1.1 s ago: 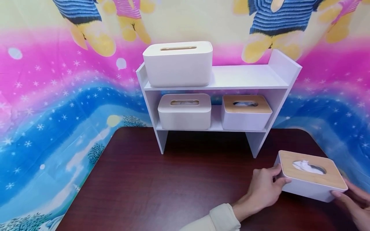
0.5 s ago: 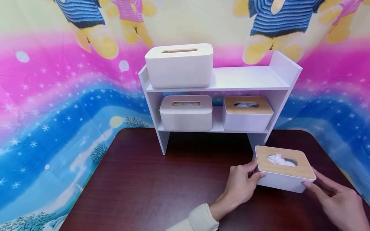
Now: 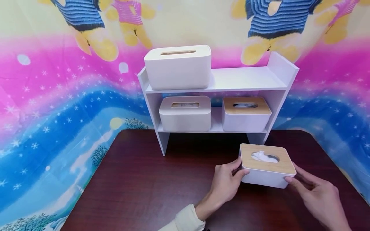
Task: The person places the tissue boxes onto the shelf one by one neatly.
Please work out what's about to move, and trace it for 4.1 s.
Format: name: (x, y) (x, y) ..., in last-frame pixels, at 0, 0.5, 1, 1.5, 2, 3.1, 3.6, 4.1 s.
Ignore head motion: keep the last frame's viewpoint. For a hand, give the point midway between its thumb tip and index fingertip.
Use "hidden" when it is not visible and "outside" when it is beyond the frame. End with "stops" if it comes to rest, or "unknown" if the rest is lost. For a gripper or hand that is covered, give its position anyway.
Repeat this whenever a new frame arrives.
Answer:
white tissue box with wooden lid: (266, 165) (249, 160) (235, 157) (234, 151) (239, 142) (251, 109) (258, 95) (259, 78)
left hand: (249, 163) (232, 159) (218, 157) (216, 150) (220, 141) (226, 106) (229, 90) (231, 73)
right hand: (293, 168) (272, 163) (258, 159) (258, 152) (265, 143) (284, 105) (292, 89) (295, 69)

